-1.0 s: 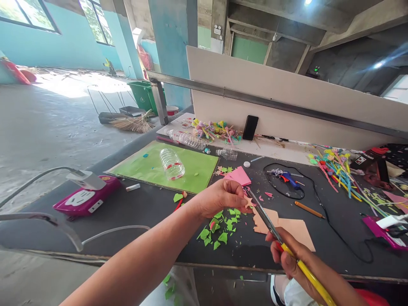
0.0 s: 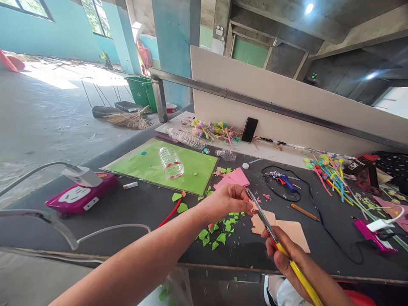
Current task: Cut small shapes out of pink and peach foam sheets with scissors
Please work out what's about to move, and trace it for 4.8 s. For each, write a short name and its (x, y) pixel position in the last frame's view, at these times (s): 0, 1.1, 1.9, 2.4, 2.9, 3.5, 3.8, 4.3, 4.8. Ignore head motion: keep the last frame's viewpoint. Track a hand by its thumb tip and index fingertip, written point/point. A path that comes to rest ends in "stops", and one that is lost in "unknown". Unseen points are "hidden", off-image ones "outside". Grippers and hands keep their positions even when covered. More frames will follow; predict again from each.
red and yellow handled scissors: (275, 241) (290, 222) (277, 201) (277, 206) (282, 207) (282, 209) (282, 209) (280, 205) (276, 205)
left hand: (255, 208)/(249, 207) (255, 206)/(249, 205) (255, 197)/(254, 206) (266, 213)/(258, 212) (249, 177)/(247, 180) (169, 111)/(176, 115) (139, 91)/(147, 95) (225, 136)/(227, 136) (237, 174)/(240, 173)
right hand: (275, 247)/(263, 236) (281, 226)/(276, 217) (261, 206)/(266, 195) (261, 209)/(266, 200) (268, 213)/(270, 202) (268, 214)/(272, 202) (268, 214)/(272, 202) (268, 212)/(272, 200) (265, 212)/(267, 201)

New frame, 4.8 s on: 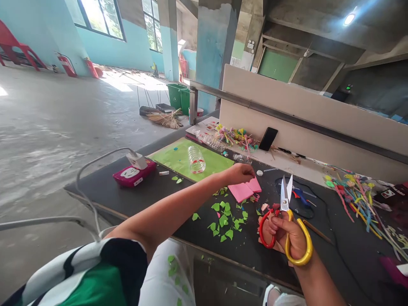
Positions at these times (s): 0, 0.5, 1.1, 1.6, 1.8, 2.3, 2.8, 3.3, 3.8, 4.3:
red and yellow handled scissors: (285, 214) (286, 209) (283, 213) (284, 214) (284, 216) (285, 220) (283, 222) (288, 220) (290, 216) (286, 214)
small peach foam star: (264, 207) (264, 207) (264, 207) (264, 207) (264, 207) (264, 207) (264, 207) (264, 207) (264, 207) (270, 214)
pile of green foam scraps: (225, 220) (225, 220) (225, 220) (225, 220) (225, 220) (230, 233) hidden hidden hidden hidden
left hand: (250, 178)/(254, 178) (236, 173)/(240, 173) (235, 174)/(242, 174) (235, 177)/(237, 178) (236, 202)/(235, 189) (246, 241)/(248, 212) outside/(252, 298) (244, 201)/(250, 184) (259, 197)/(260, 185) (273, 218)/(266, 218)
right hand: (273, 218)/(276, 208) (273, 214)/(277, 207) (270, 218)/(274, 206) (271, 221)/(273, 208) (270, 224)/(274, 211) (270, 225)/(273, 213) (270, 227)/(274, 214) (273, 223)/(277, 213) (275, 219)/(279, 210) (270, 215)/(278, 207)

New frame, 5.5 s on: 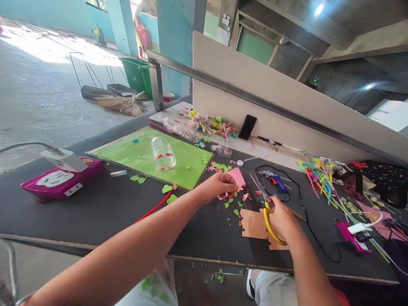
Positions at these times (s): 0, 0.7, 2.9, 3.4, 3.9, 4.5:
red and yellow handled scissors: (267, 205) (268, 201) hidden hidden hidden (259, 207)
small peach foam star: (238, 189) (251, 206) hidden hidden hidden (238, 212)
left hand: (241, 188)/(236, 191) (254, 208)/(249, 210) unknown
right hand: (264, 209)/(266, 201) (255, 206)/(260, 196) unknown

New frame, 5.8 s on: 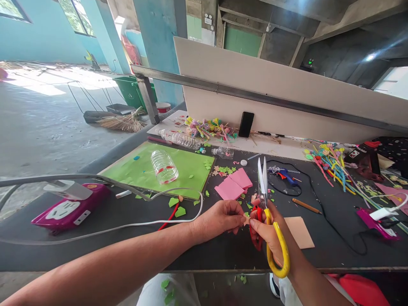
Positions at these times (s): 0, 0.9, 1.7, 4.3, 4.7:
red and yellow handled scissors: (266, 212) (268, 210) (267, 211) (255, 235) (253, 234)
small peach foam star: (247, 221) (249, 218) (247, 215) (229, 199) (228, 198)
left hand: (249, 220)/(244, 222) (247, 216)/(247, 220) (247, 218)/(242, 219) (229, 198)/(225, 205) (227, 196)/(224, 203)
right hand: (248, 217)/(254, 205) (248, 216)/(255, 204) (249, 215)/(255, 205) (253, 243)/(245, 231) (251, 240)/(244, 233)

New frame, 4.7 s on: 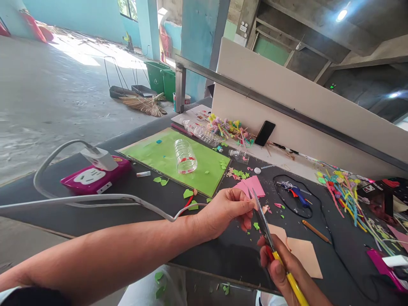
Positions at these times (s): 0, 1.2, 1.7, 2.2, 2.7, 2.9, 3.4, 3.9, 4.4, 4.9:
red and yellow handled scissors: (273, 249) (272, 247) (273, 246) (272, 246) (272, 246) (272, 246) (275, 246) (298, 241) (288, 237) (283, 234)
small peach foam star: (255, 205) (254, 204) (255, 204) (254, 203) (254, 203) (254, 203) (255, 202) (261, 222) (263, 242) (262, 242)
left hand: (256, 203)/(248, 209) (255, 203)/(249, 208) (255, 203)/(248, 209) (255, 203)/(249, 208) (254, 203)/(249, 208) (255, 202)/(250, 208) (254, 200)/(248, 207) (263, 223)/(256, 226) (266, 238)/(260, 242) (270, 246)/(262, 247)
right hand: (275, 256)/(259, 245) (268, 250)/(258, 239) (273, 254)/(258, 242) (268, 250)/(259, 239) (267, 251)/(258, 242) (271, 251)/(258, 235) (278, 253)/(260, 240) (280, 244)/(281, 225) (263, 239)/(271, 226) (261, 238)/(267, 226)

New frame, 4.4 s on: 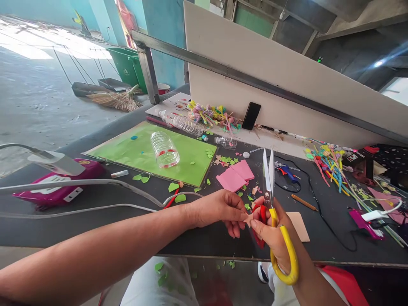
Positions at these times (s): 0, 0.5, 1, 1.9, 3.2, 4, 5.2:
red and yellow handled scissors: (272, 212) (268, 210) (270, 210) (272, 209) (294, 205) (293, 225) (285, 233)
small peach foam star: (249, 220) (248, 221) (227, 208) stops
peach foam sheet with jagged cut edges: (263, 215) (263, 215) (263, 215) (263, 215) (278, 216) (272, 245) (266, 257)
left hand: (250, 216)/(246, 221) (254, 223)/(249, 225) (223, 205)/(223, 209) (221, 198)/(225, 198) (245, 207)/(246, 196) (265, 247)/(253, 253) (264, 278)/(257, 278)

